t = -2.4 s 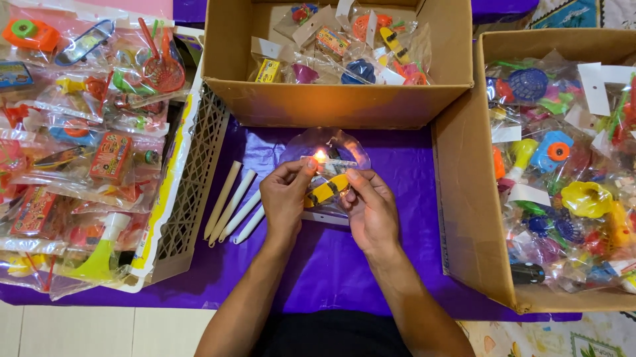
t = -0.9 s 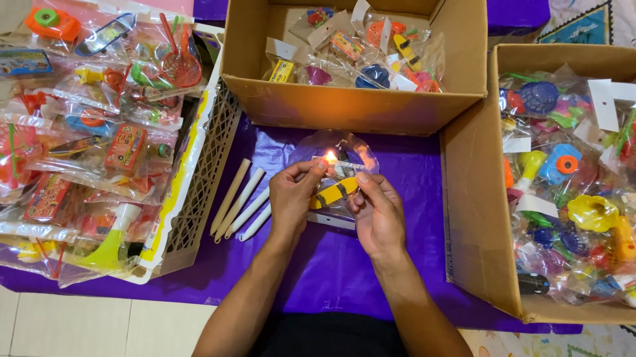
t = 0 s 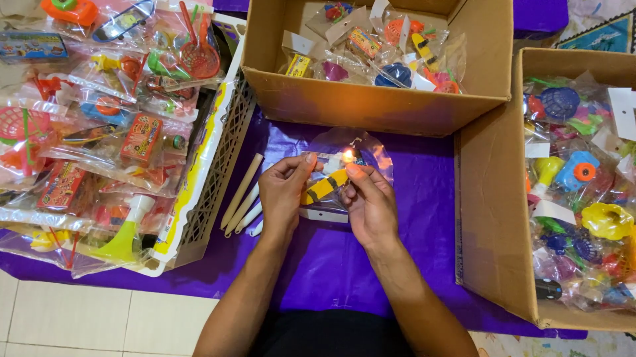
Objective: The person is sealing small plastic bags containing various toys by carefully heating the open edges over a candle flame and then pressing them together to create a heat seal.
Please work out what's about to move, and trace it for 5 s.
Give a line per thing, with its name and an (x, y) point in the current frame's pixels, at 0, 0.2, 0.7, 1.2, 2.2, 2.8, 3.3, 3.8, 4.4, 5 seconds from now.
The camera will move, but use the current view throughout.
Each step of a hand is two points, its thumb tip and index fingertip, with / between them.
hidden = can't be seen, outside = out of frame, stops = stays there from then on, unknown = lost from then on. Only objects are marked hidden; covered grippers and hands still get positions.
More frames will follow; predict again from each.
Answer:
clear plastic bag with yellow toy skateboard: (324, 187) (321, 188) (328, 203) (357, 220) (367, 234) (364, 235) (360, 231) (356, 228) (355, 221) (354, 220)
left hand: (316, 152)/(317, 158) (312, 154)/(312, 159) (318, 172)/(319, 179) (353, 199)/(354, 198) (368, 224)/(369, 207) (360, 214)/(366, 206) (338, 198)/(363, 190) (345, 208)/(347, 190) (347, 206)/(344, 186) (349, 198)/(348, 195)
right hand: (349, 169)/(351, 170) (344, 170)/(347, 173) (354, 184)/(352, 180) (376, 202)/(375, 212) (379, 223)/(377, 217) (382, 219)/(374, 211) (378, 220)/(372, 213) (374, 221)/(367, 213) (371, 212)/(367, 215) (374, 207)/(374, 210)

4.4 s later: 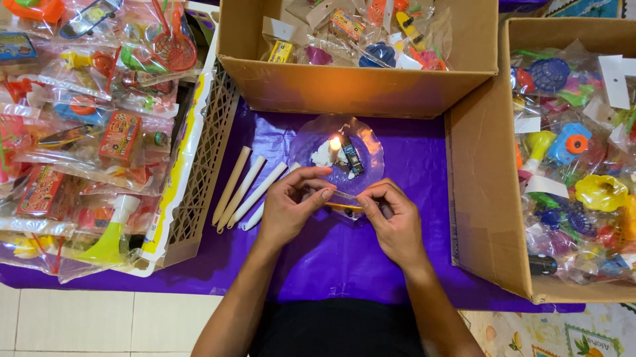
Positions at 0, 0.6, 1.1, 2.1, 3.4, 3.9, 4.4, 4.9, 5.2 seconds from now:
clear plastic bag with yellow toy skateboard: (344, 206) (343, 206) (346, 198) (348, 191) (343, 183) (337, 179) (327, 173) (316, 171) (326, 178)
left hand: (334, 192)/(330, 172) (337, 183)/(336, 180) (338, 174)/(338, 168) (342, 158)/(340, 161) (338, 147)/(333, 147) (328, 142)/(324, 141) (315, 139)/(312, 139) (300, 137)/(299, 137) (308, 147)/(309, 148)
right hand: (360, 196)/(356, 200) (363, 192)/(363, 194) (367, 178)/(369, 186) (378, 171)/(377, 178) (373, 162)/(374, 169) (366, 156)/(367, 164) (354, 150)/(357, 158) (340, 147)/(342, 153) (351, 160)/(351, 163)

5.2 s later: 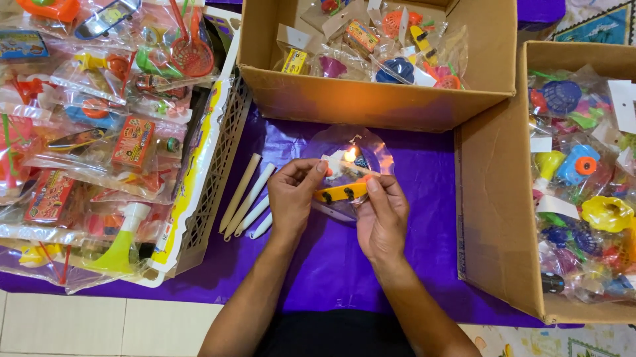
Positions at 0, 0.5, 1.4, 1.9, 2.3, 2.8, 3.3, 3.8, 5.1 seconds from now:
clear plastic bag with yellow toy skateboard: (343, 192) (322, 190) (334, 186) (351, 186) (360, 189) (366, 198) (363, 197) (344, 187) (359, 222)
left hand: (326, 161)/(325, 161) (295, 162)/(297, 167) (308, 159)/(307, 164) (332, 160)/(328, 159) (342, 162)/(334, 158) (355, 167)/(344, 165) (353, 165)/(342, 164) (328, 156)/(319, 156) (350, 213)/(347, 204)
right hand: (369, 177)/(369, 178) (349, 171)/(351, 171) (360, 165)/(363, 166) (378, 167)/(379, 166) (388, 174)/(388, 175) (397, 189)/(395, 190) (395, 190)/(393, 191) (374, 176)/(374, 176) (383, 222)/(383, 216)

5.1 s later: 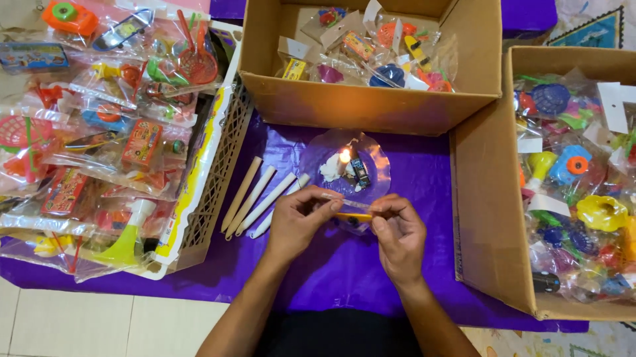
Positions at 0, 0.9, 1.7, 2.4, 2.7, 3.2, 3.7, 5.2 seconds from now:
clear plastic bag with yellow toy skateboard: (352, 215) (366, 223) (366, 226) (367, 230) (371, 232) (370, 231) (371, 234) (368, 227)
left hand: (343, 206)/(340, 197) (324, 189)/(336, 194) (357, 221)/(352, 190) (356, 219)/(355, 210) (368, 228)/(368, 215) (367, 225)/(368, 219) (367, 226)/(366, 221) (348, 206)/(351, 192)
right hand: (375, 215)/(375, 210) (391, 216)/(389, 217) (388, 219)/(386, 221) (386, 222)/(384, 223) (383, 222)/(381, 221) (380, 224)/(377, 220) (381, 222)/(376, 222) (392, 215)/(388, 212)

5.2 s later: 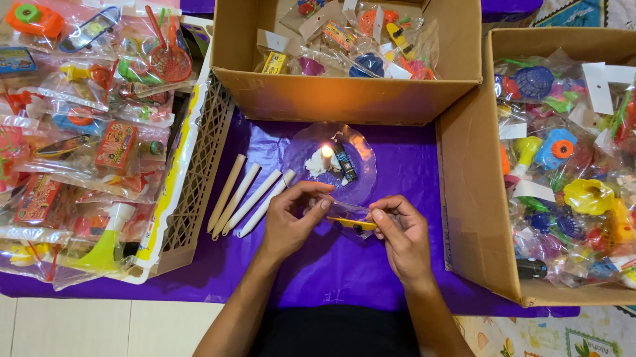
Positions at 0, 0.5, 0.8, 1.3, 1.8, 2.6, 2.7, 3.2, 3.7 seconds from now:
clear plastic bag with yellow toy skateboard: (351, 222) (351, 223) (350, 225) (343, 224) (338, 222) (345, 232) (346, 232) (357, 233) (357, 249)
left hand: (330, 201)/(332, 187) (339, 206)/(337, 187) (341, 211)/(340, 189) (340, 212)/(338, 189) (338, 212)/(337, 209) (344, 221)/(340, 219) (346, 222)/(339, 221) (358, 223)/(356, 220) (353, 231)/(363, 217)
right hand: (376, 209)/(372, 205) (375, 209)/(372, 206) (371, 206)/(369, 208) (353, 212)/(356, 206) (344, 211)/(346, 209) (351, 222)/(352, 223) (352, 224)/(352, 225) (363, 225)/(362, 223) (368, 235)/(369, 221)

